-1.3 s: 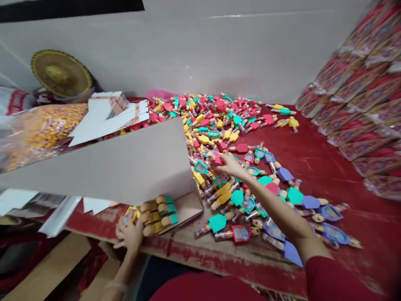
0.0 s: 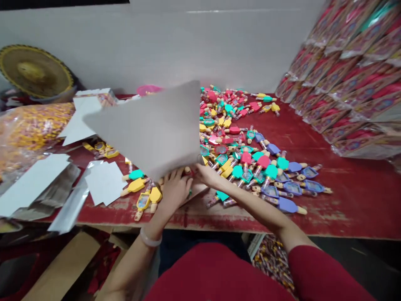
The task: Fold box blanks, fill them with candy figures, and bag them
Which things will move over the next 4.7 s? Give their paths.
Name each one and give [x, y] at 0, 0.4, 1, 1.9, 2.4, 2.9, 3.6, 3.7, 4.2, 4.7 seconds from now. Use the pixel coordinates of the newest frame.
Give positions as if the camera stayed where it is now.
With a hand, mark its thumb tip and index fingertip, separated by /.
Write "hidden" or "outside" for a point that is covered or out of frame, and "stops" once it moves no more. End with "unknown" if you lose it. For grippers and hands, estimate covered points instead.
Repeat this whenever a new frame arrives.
red candy figure: hidden hidden hidden hidden hidden [240, 171] [207, 173] [205, 177] [200, 171] [199, 171]
left hand: [191, 180]/[191, 176] [177, 180]/[176, 173] [168, 175]/[146, 167] [169, 178]/[152, 173] [169, 178]/[155, 174] stops
right hand: [198, 171]/[195, 166] [237, 162]/[241, 160] [201, 185]/[193, 181] [201, 178]/[196, 178] [230, 157]/[232, 156] [237, 173]/[239, 168] [215, 173]/[208, 171] [211, 175]/[205, 174] [209, 173]/[203, 166] [207, 171]/[202, 164]

